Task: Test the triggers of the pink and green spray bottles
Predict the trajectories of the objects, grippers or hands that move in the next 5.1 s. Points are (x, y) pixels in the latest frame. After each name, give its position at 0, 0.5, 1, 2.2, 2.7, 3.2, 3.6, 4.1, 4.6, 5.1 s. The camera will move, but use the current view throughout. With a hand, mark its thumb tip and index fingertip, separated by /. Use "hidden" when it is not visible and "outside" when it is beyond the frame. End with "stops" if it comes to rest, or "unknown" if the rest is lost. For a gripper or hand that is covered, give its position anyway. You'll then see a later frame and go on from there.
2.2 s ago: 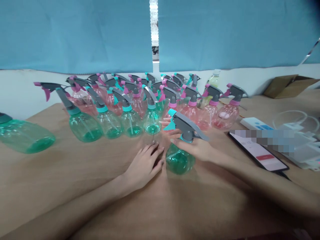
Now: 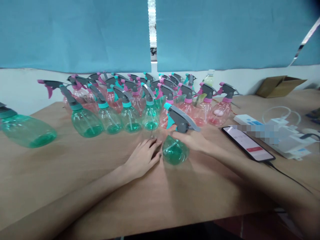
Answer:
green spray bottle: hidden (176, 144) (170, 145) (63, 161) (61, 138) (65, 134) (67, 131) (63, 128) stops
green spray bottle: (85, 119) (85, 119) (85, 119) (85, 119) (85, 119) (85, 127) (85, 128) (75, 147) (105, 170) (145, 161)
left hand: (161, 153)/(161, 144) (160, 153)/(162, 144) (154, 159)/(157, 145) (44, 173)/(35, 161) (49, 145)/(39, 139) (53, 139)/(43, 130) (53, 136)/(45, 131) (48, 136)/(42, 133) (69, 170)/(86, 151) (145, 181)/(141, 147)

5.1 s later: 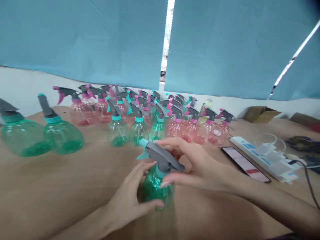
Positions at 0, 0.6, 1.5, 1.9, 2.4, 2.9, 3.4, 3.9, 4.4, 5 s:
green spray bottle: (159, 179) (189, 170) (194, 159) (196, 155) (196, 154) (196, 156) stops
left hand: (161, 202)/(158, 163) (192, 197)/(186, 157) (171, 174)/(171, 160) stops
right hand: (161, 187)/(153, 148) (187, 160)/(182, 142) unknown

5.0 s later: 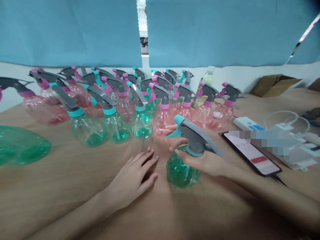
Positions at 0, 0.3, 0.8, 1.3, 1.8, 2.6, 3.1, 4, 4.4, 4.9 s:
right hand: (179, 152)/(173, 149) (179, 152)/(173, 148) (179, 152)/(173, 148) (179, 152)/(171, 144) (180, 152)/(172, 145) (182, 154)/(176, 146) (176, 153)/(167, 130) (176, 149)/(167, 135) (177, 150)/(171, 147) unknown

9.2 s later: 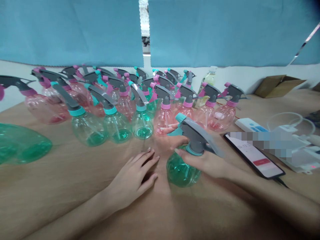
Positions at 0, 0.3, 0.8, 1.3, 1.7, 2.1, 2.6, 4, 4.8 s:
right hand: (177, 149)/(172, 147) (179, 150)/(173, 148) (181, 153)/(175, 154) (178, 149)/(172, 144) (177, 150)/(169, 146) (176, 150)/(165, 131) (177, 150)/(164, 133) (181, 152)/(172, 144) (184, 153)/(173, 136)

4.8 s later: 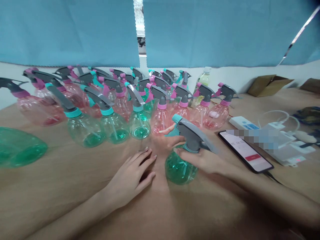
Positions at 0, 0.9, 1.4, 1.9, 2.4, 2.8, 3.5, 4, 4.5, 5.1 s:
green spray bottle: (182, 159) (169, 165) (74, 196) (36, 168) (47, 145) (49, 142) (48, 141) (48, 138) stops
green spray bottle: (84, 127) (84, 127) (84, 127) (84, 127) (82, 133) (83, 133) (81, 151) (84, 156) (124, 160) (186, 156)
left hand: (154, 173)/(156, 157) (155, 186)/(156, 158) (87, 214)/(70, 180) (30, 181)/(14, 163) (39, 153)/(31, 139) (42, 148)/(31, 135) (45, 149)/(24, 138) (34, 160)/(18, 150) (120, 186)/(113, 152) (192, 182)/(181, 144)
right hand: (179, 151)/(168, 135) (159, 156)/(152, 135) (32, 189)/(39, 162) outside/(6, 145) (46, 118)/(67, 100) (53, 115)/(71, 106) (31, 137)/(70, 127) (38, 157)/(71, 144) (89, 169)/(108, 148) (187, 143)/(188, 134)

